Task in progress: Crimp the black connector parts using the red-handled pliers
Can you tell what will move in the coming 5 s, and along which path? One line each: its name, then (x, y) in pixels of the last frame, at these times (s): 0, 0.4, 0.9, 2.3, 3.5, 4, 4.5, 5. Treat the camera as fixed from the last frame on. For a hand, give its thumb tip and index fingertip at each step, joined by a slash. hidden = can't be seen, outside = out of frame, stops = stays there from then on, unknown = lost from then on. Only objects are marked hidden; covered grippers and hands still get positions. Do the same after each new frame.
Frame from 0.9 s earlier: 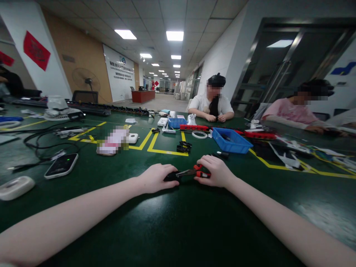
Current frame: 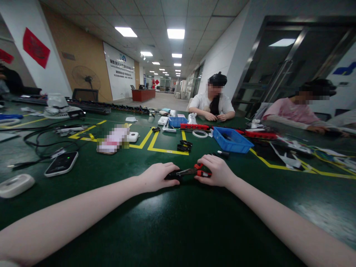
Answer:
black connector part: (173, 177) (173, 176) (173, 176) (170, 179) (180, 180) (182, 182) (183, 184) (182, 186)
left hand: (178, 182)/(179, 172) (178, 183)/(179, 173) (179, 184)/(179, 174) (165, 171)/(169, 169) (173, 177)/(172, 179) (174, 178)/(173, 179) (173, 181)/(174, 182) (172, 185)/(175, 185)

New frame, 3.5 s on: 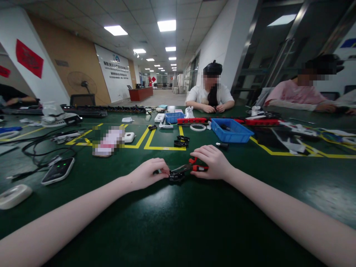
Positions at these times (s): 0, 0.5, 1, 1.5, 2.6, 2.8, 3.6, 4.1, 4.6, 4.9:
black connector part: (176, 177) (178, 178) (179, 181) (179, 183) (178, 175) (176, 177) (168, 176) (165, 175) (165, 172) (165, 171)
left hand: (169, 175)/(168, 176) (169, 175)/(169, 176) (169, 179)/(170, 179) (168, 182)/(171, 182) (164, 176)/(170, 176) (166, 177)/(170, 176) (167, 180)/(176, 174) (170, 181)/(176, 175) (169, 180)/(174, 173) (168, 177)/(173, 171)

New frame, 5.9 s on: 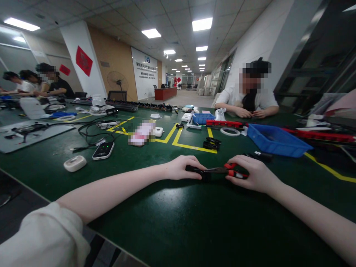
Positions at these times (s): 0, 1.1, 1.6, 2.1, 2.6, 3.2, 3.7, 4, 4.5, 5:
red-handled pliers: (229, 170) (223, 167) (222, 167) (221, 168) (220, 169) (222, 168) stops
black connector part: (197, 171) (192, 162) (191, 162) (191, 164) (190, 165) (190, 165) stops
left hand: (201, 178)/(208, 172) (198, 166)/(202, 162) (197, 171)/(201, 164) (199, 175)/(200, 167) (199, 179)/(198, 168) (201, 180)/(200, 168) stops
right hand: (227, 175)/(228, 166) (218, 173)/(222, 169) (220, 172)/(224, 166) (219, 173)/(223, 165) (219, 172)/(222, 166) (223, 172)/(223, 165) (223, 173)/(220, 164) (223, 172)/(221, 165) (224, 171)/(223, 166) (223, 175)/(221, 168)

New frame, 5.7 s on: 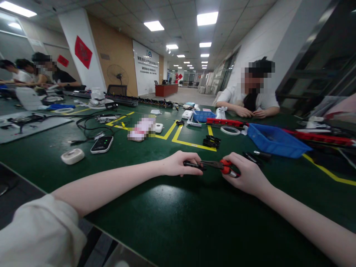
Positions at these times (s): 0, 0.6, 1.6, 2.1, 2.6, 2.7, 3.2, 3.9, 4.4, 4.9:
left hand: (203, 176)/(201, 168) (202, 179)/(199, 164) (201, 178)/(204, 165) (202, 176)/(204, 165) (201, 179)/(204, 165) (201, 178)/(203, 164) (200, 174)/(205, 164) (194, 171)/(203, 154) (191, 170)/(203, 159) (201, 179)/(209, 167)

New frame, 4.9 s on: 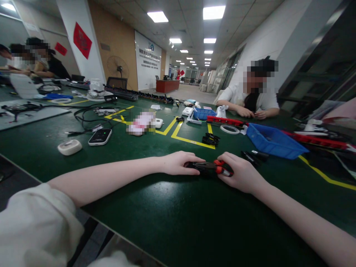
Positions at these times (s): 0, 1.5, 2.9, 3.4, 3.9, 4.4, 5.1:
red-handled pliers: (217, 167) (221, 162) (197, 183) (198, 183) (199, 186) (211, 176) (216, 160)
black connector part: (195, 166) (197, 164) (260, 161) (251, 161) stops
black connector part: (209, 141) (209, 141) (209, 141) (205, 144) (180, 162) stops
left hand: (199, 175)/(207, 164) (200, 171)/(206, 161) (248, 165)/(252, 161) (209, 149)/(215, 145) (184, 166)/(195, 151) (183, 166)/(187, 163) (177, 151)/(182, 158)
right hand: (220, 171)/(217, 165) (221, 166)/(221, 160) (198, 196)/(198, 177) (198, 195)/(198, 176) (199, 200)/(195, 176) (211, 182)/(206, 165) (212, 162)/(218, 154)

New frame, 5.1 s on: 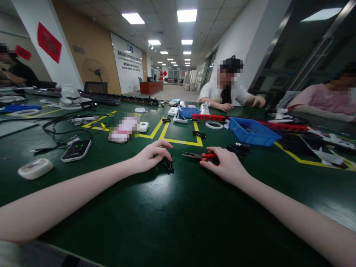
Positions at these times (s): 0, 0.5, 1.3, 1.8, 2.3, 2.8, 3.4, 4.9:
red-handled pliers: (204, 157) (203, 159) (202, 157) (200, 163) (199, 165) stops
left hand: (164, 154)/(170, 161) (171, 165)/(177, 155) (169, 160)/(176, 160) (168, 166)/(173, 164) (168, 167)/(174, 165) (169, 167)/(175, 165) (170, 167)/(179, 164) (170, 167)/(179, 157)
right hand: (201, 160)/(206, 151) (201, 164)/(200, 154) (203, 161)/(204, 155) (201, 168)/(200, 155) (200, 171)/(198, 158) stops

